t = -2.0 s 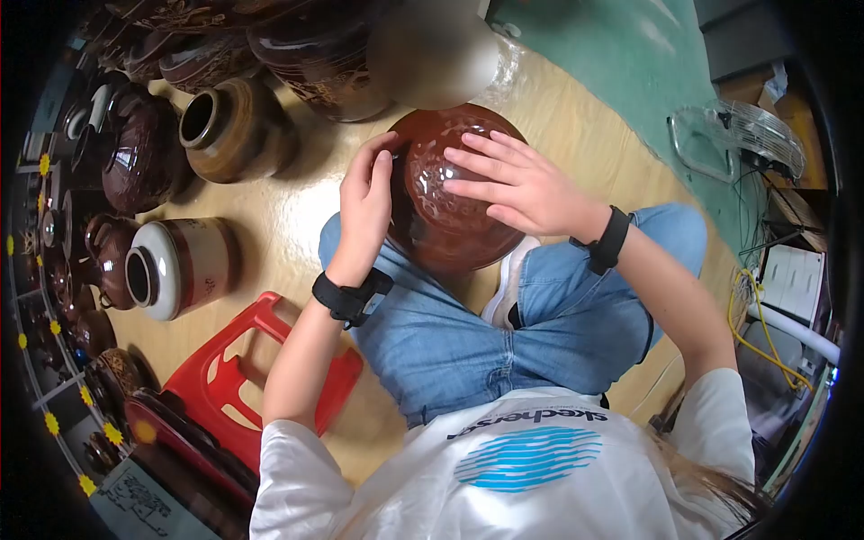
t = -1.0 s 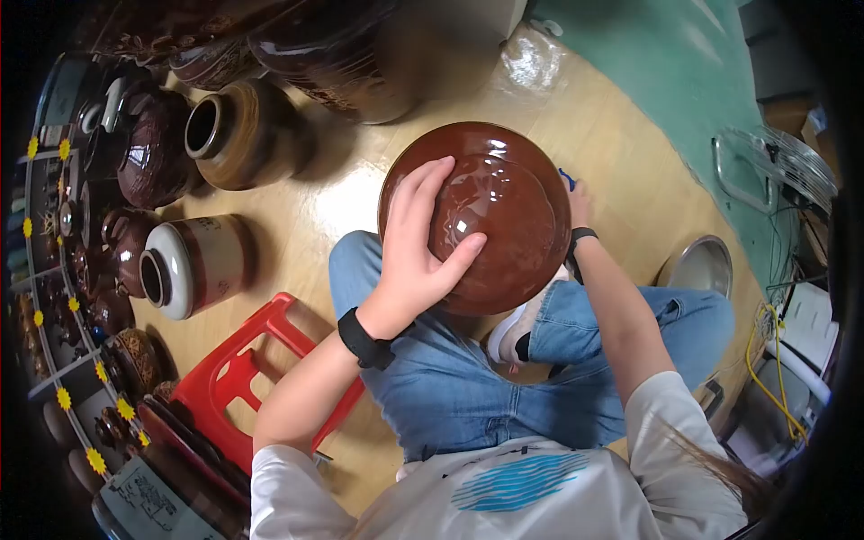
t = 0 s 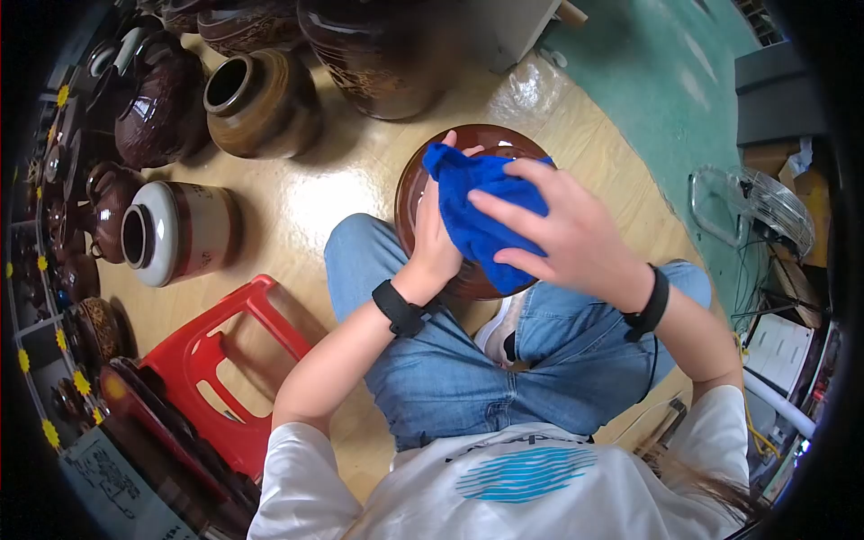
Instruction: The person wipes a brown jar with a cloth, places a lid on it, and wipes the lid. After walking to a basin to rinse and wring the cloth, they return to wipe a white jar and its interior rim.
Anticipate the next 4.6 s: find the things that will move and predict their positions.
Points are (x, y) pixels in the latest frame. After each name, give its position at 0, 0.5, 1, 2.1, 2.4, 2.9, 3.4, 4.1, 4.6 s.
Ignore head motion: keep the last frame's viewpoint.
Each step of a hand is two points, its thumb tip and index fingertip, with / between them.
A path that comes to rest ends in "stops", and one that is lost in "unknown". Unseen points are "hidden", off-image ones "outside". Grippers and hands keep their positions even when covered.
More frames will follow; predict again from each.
blue cloth: (486, 209) (538, 155) (482, 206) (668, 101) hidden hidden hidden hidden hidden
left hand: (462, 181)/(453, 135) (446, 179)/(454, 140) (458, 182)/(461, 144) (566, 219)/(558, 157) (564, 229)/(558, 150) unknown
right hand: (514, 242)/(494, 196) (557, 144)/(555, 123) (517, 221)/(507, 189) (702, 117)/(680, 78) unknown

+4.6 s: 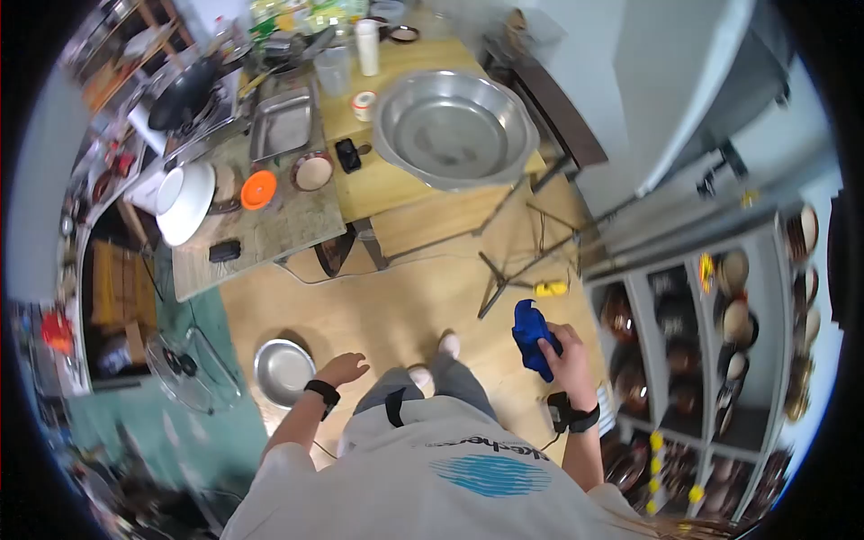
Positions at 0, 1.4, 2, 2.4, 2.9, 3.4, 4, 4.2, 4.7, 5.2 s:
blue cloth: (533, 337) (428, 119) (438, 142) (442, 141) (448, 110) (445, 129) (445, 147) (445, 150) (454, 111) (449, 137)
left hand: (367, 367)/(362, 358) (425, 129)/(423, 133) (433, 134)/(438, 134) (425, 128)/(426, 127) (431, 108)/(428, 106) (425, 144)/(425, 140) (432, 151)/(437, 153) (429, 148)/(431, 151) (422, 115)/(426, 113) (433, 144)/(434, 147)
right hand: (542, 343)/(547, 327) (444, 146)/(443, 145) (447, 141)/(455, 143) (451, 127)/(453, 135) (467, 104)/(469, 105) (469, 144)/(470, 141) (457, 158)/(453, 152) (461, 155)/(457, 150) (480, 115)/(478, 110) (461, 160)/(459, 154)

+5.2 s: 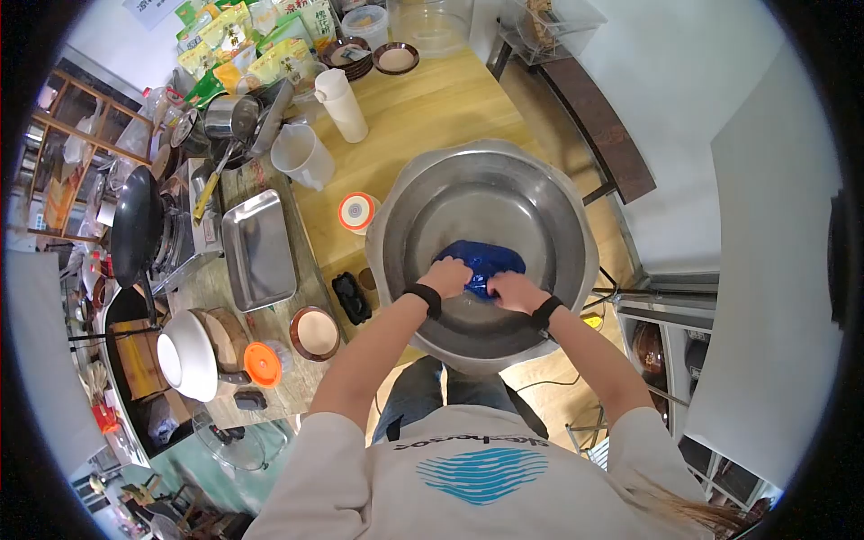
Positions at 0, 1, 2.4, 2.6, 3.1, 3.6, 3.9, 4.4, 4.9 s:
blue cloth: (481, 263) (488, 268) (474, 277) (462, 287) (445, 288) (440, 289) (445, 290) (460, 292) (452, 296)
left hand: (460, 281)/(461, 282) (471, 281)/(468, 265) (450, 273)/(465, 273) (446, 269)/(470, 269) (442, 270)/(457, 270) (446, 275)/(459, 272) (446, 277)/(461, 276) (456, 273)/(476, 272) (447, 275)/(464, 274)
right hand: (497, 298)/(494, 289) (505, 273)/(504, 257) (490, 264)/(487, 249) (470, 282)/(468, 259) (431, 292)/(436, 284) (428, 291)/(432, 287) (433, 289)/(437, 287) (450, 292)/(454, 278) (437, 301)/(442, 292)

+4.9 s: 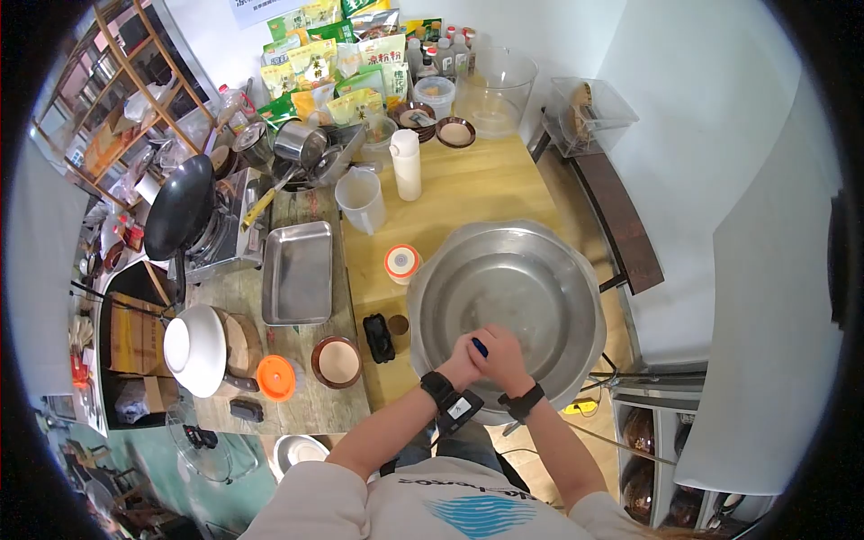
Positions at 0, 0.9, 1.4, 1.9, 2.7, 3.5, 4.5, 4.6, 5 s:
blue cloth: (479, 347) (475, 342) (490, 334) (478, 346) (488, 349) hidden (535, 336) (539, 337) (544, 347)
left hand: (475, 330)/(490, 331) (477, 331)/(488, 331) (480, 326)/(499, 328) (488, 347)/(491, 332) (482, 334)/(497, 337) (478, 338)/(490, 339) (488, 347)/(479, 346) (492, 349)/(477, 344) (497, 348)/(478, 342)
right hand: (470, 346)/(475, 339) (467, 339)/(473, 335) (484, 333)/(496, 318) (468, 344)/(474, 336) (490, 337)/(496, 330) (473, 344)/(479, 344) (530, 335)/(536, 320) (533, 335)/(539, 320) (539, 346)/(546, 330)

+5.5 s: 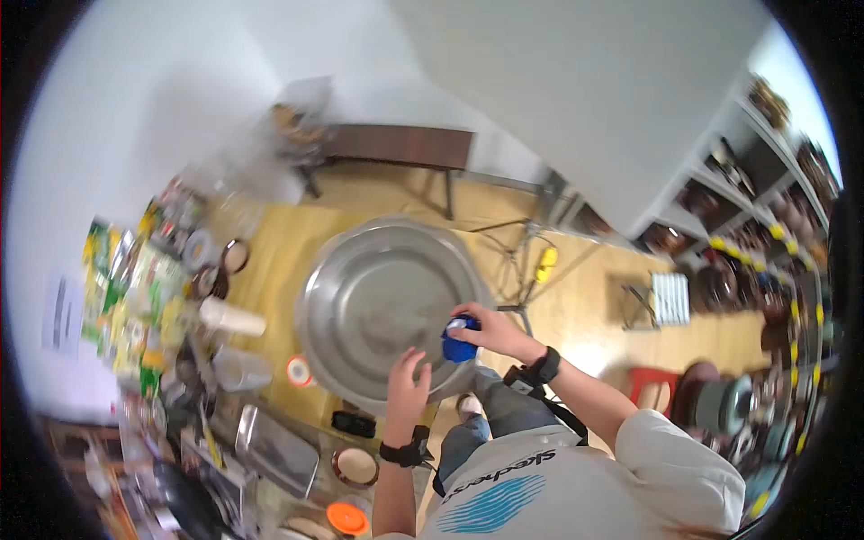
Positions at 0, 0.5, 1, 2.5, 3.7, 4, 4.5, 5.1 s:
blue cloth: (460, 339) (617, 382) (716, 403) (779, 306) (795, 330) (798, 337) (780, 378) (749, 385)
left hand: (431, 367)/(425, 354) (614, 390)/(618, 385) (701, 394)/(695, 395) (783, 299)/(778, 309) (799, 327)/(795, 333) (798, 336)/(795, 340) (783, 375)/(781, 377) (750, 389)/(746, 389)
right hand: (455, 333)/(456, 315) (627, 371)/(621, 360) (717, 401)/(720, 392) (788, 334)/(789, 332) (792, 335)/(793, 340) (798, 340)/(798, 344) (777, 384)/(776, 389) (750, 381)/(747, 388)

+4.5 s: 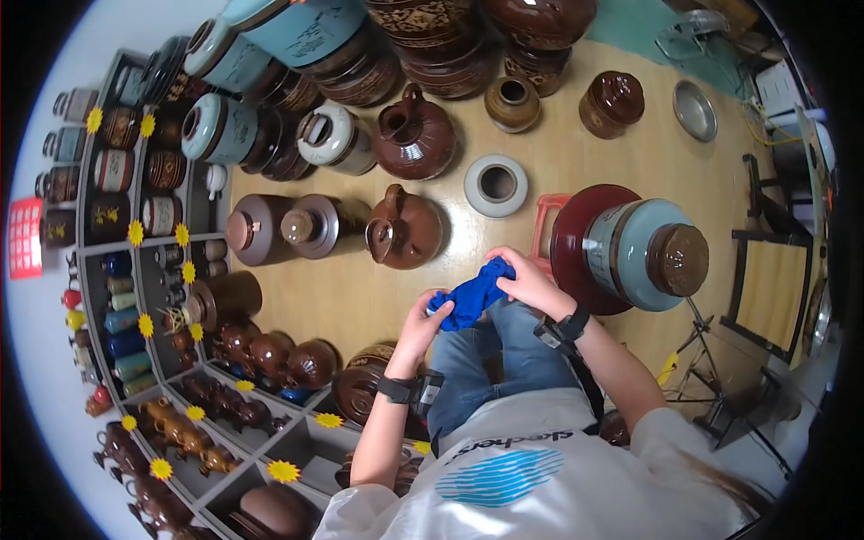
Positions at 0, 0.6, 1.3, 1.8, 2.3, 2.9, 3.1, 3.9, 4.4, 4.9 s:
blue cloth: (473, 296) (480, 266) (511, 182) (505, 196) (503, 199) (499, 199) (490, 201) (517, 183) (493, 164) (469, 172)
left hand: (452, 302)/(452, 294) (477, 257)/(478, 257) (477, 180)/(472, 169) (481, 179)/(479, 175) (482, 177)/(479, 174) (484, 176)/(479, 173) (484, 176)/(479, 173) (466, 182)/(465, 164) (463, 187)/(460, 165) (460, 186)/(463, 173)
right hand: (500, 282)/(487, 263) (485, 275)/(487, 259) (517, 194)/(522, 187) (508, 202)/(509, 189) (506, 204)/(504, 193) (502, 206)/(501, 194) (492, 204)/(495, 197) (520, 183)/(521, 171) (488, 168)/(492, 159) (469, 192)/(466, 188)

